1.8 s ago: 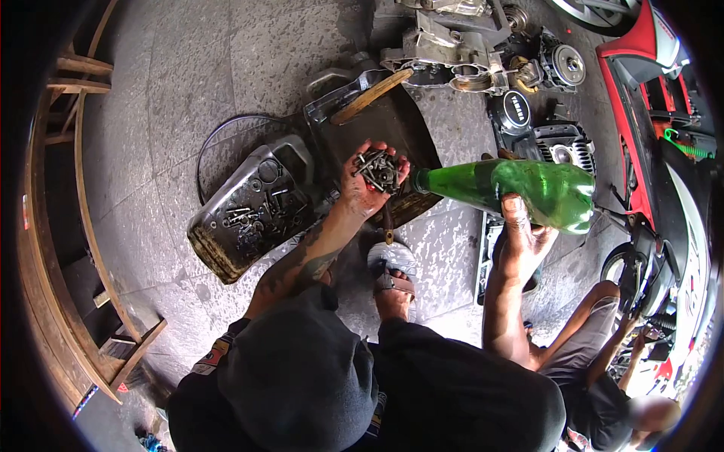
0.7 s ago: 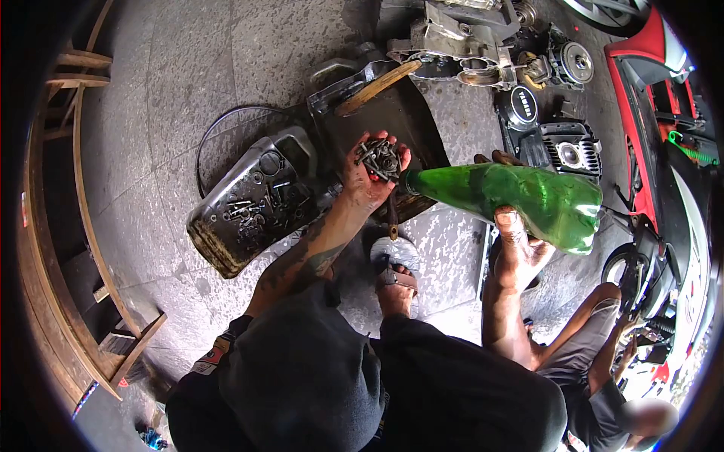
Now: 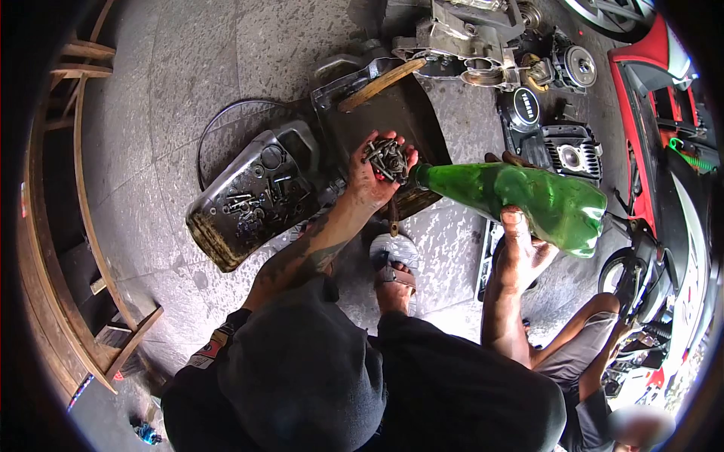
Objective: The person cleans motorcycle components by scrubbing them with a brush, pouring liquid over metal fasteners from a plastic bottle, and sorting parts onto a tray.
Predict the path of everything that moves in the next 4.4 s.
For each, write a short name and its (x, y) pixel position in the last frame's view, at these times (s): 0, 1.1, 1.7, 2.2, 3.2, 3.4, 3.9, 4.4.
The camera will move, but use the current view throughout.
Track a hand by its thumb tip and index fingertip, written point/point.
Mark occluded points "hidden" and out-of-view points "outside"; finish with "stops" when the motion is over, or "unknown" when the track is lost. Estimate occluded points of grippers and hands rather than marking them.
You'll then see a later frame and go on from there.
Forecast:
green plastic bottle: (520, 198) (537, 203) (558, 199) (574, 205) (490, 175) (491, 181) (536, 193) (541, 180)
right hand: (502, 206)/(526, 181) (526, 215)/(555, 182) (520, 226)/(551, 177) (546, 239)/(573, 197) (464, 219)/(522, 164) (469, 225)/(512, 169) (522, 207)/(548, 187) (536, 187)/(560, 156)

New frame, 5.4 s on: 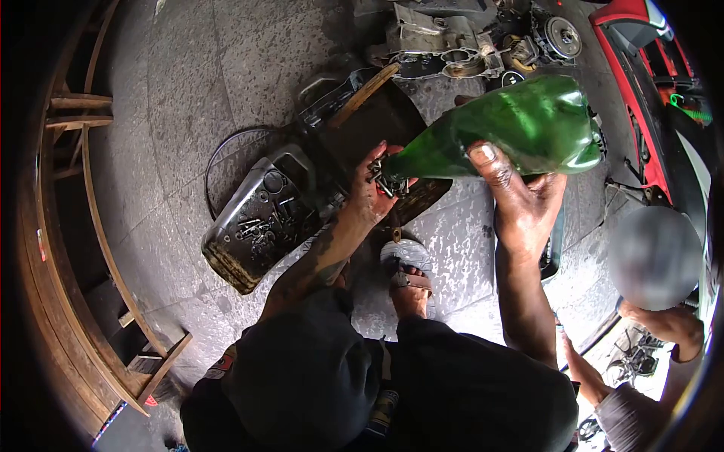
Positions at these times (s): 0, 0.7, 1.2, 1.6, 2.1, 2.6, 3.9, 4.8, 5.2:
green plastic bottle: (503, 136) (501, 139) (491, 159) (492, 163) (521, 150) (491, 166) (469, 194) (489, 188) (489, 187)
handful of metal bolts: (387, 176) (382, 172) (376, 168) stops
left hand: (377, 143)/(396, 149) (372, 144)/(390, 147) (362, 143)/(378, 146) (359, 143)/(375, 145) (357, 140)/(370, 146) stops
right hand: (475, 149)/(500, 116) (471, 153)/(494, 121) (452, 190)/(476, 148) (454, 189)/(484, 148) (511, 160)/(532, 127) (462, 196)/(487, 157) (444, 220)/(473, 168) (461, 209)/(498, 158) (467, 204)/(498, 156)

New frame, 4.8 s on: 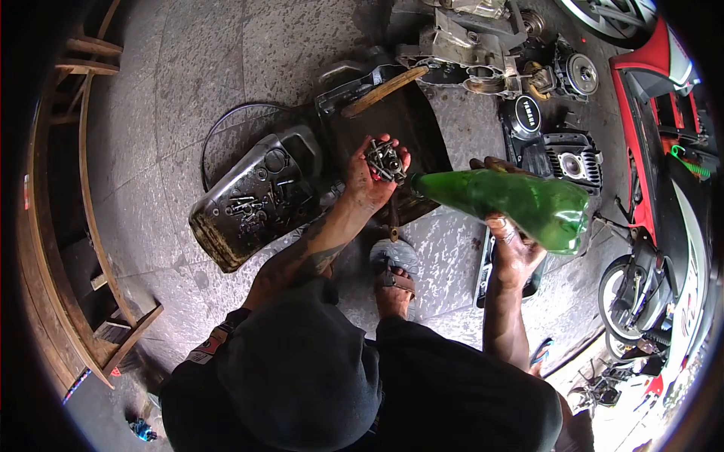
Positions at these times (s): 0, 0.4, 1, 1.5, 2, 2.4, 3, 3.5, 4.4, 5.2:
green plastic bottle: (507, 203) (507, 203) (517, 196) (525, 188) (517, 192) (519, 194) (515, 195) (531, 189) (519, 177) (531, 168)
handful of metal bolts: (384, 159) (387, 162) (391, 165) (390, 164) (384, 159) (384, 159) (386, 160) (394, 165) (392, 164) (403, 174)
right hand: (479, 218)/(518, 178) (487, 215)/(517, 176) (496, 207)/(525, 176) (516, 197)/(546, 173) (506, 202)/(532, 179) (506, 205)/(533, 179) (499, 205)/(527, 179) (529, 197)/(561, 174) (529, 187)/(539, 169) (533, 171)/(545, 159)

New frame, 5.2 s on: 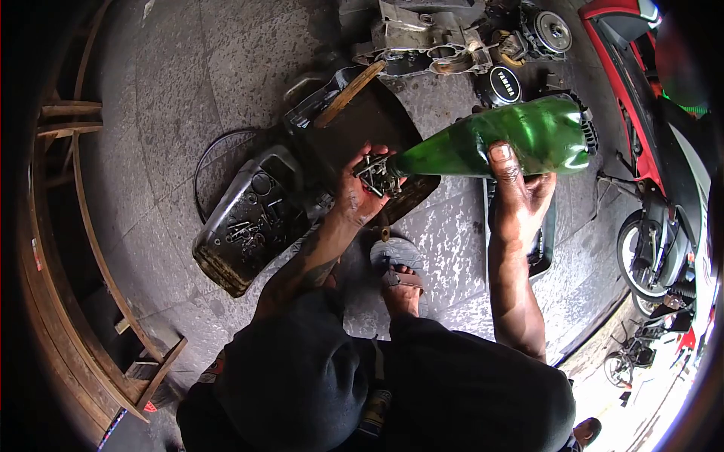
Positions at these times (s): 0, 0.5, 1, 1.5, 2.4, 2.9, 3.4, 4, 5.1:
green plastic bottle: (500, 141) (498, 129) (483, 119) (436, 89) (473, 110) (452, 122) stops
handful of metal bolts: (378, 174) (377, 176) (376, 174) (360, 168) (305, 108) (270, 71) hidden (144, 52) (332, 152)
left hand: (363, 151)/(371, 146) (364, 150)/(372, 147) (363, 148)/(378, 148) (343, 143)/(357, 142) (324, 112)/(331, 110) (261, 46)/(267, 46) unknown
right hand: (495, 145)/(510, 128) (489, 133)/(504, 114) (486, 121)/(498, 113) (408, 73)/(442, 49) (447, 137)/(447, 129) (600, 272)/(598, 259) (539, 330)/(539, 321) (509, 312)/(510, 310) (519, 252)/(520, 240)

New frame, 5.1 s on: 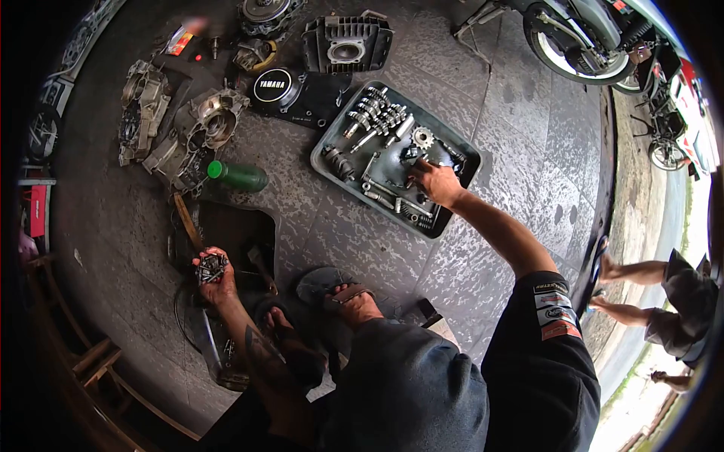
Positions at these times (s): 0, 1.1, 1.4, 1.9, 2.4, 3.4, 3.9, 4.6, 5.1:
handful of metal bolts: (209, 268) (222, 268) (225, 266) (230, 265) (271, 242) (318, 229) (391, 166) (403, 164) (403, 164)
short steel rod: (412, 176) (446, 141) hidden hidden hidden (451, 144) stops
left hand: (195, 261)/(196, 257) (205, 257)/(209, 253) (208, 256)/(211, 252) (212, 255)/(216, 251) (253, 229)/(258, 224) (302, 211)/(310, 206) (401, 138)/(406, 150) (414, 156)/(423, 145) (411, 173)/(423, 163)
right hand: (422, 183)/(412, 173) (444, 146)/(449, 138) (435, 167)/(425, 157) (441, 163)/(438, 153) (436, 160)/(439, 143) (483, 176)/(496, 170) (493, 224)/(510, 218) stops

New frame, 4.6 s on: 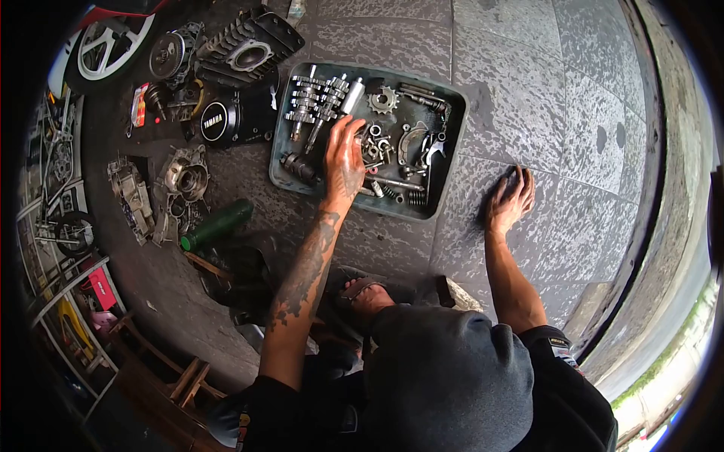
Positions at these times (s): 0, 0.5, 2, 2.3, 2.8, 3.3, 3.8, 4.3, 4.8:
left hand: (361, 139)/(364, 123) (372, 156)/(379, 140) (227, 326)/(228, 317) (210, 376)/(206, 369) (282, 367)/(272, 363) (288, 358)/(277, 351) (302, 355)/(292, 348) (297, 356)/(291, 347) (283, 358)/(282, 345)
right hand: (507, 179)/(522, 167) (507, 180)/(522, 168) (504, 179)/(518, 171) (476, 165)/(485, 148) (234, 364)/(231, 365) (269, 330)/(263, 329) (280, 332)/(267, 327) (288, 342)/(281, 331) (284, 355)/(280, 355)

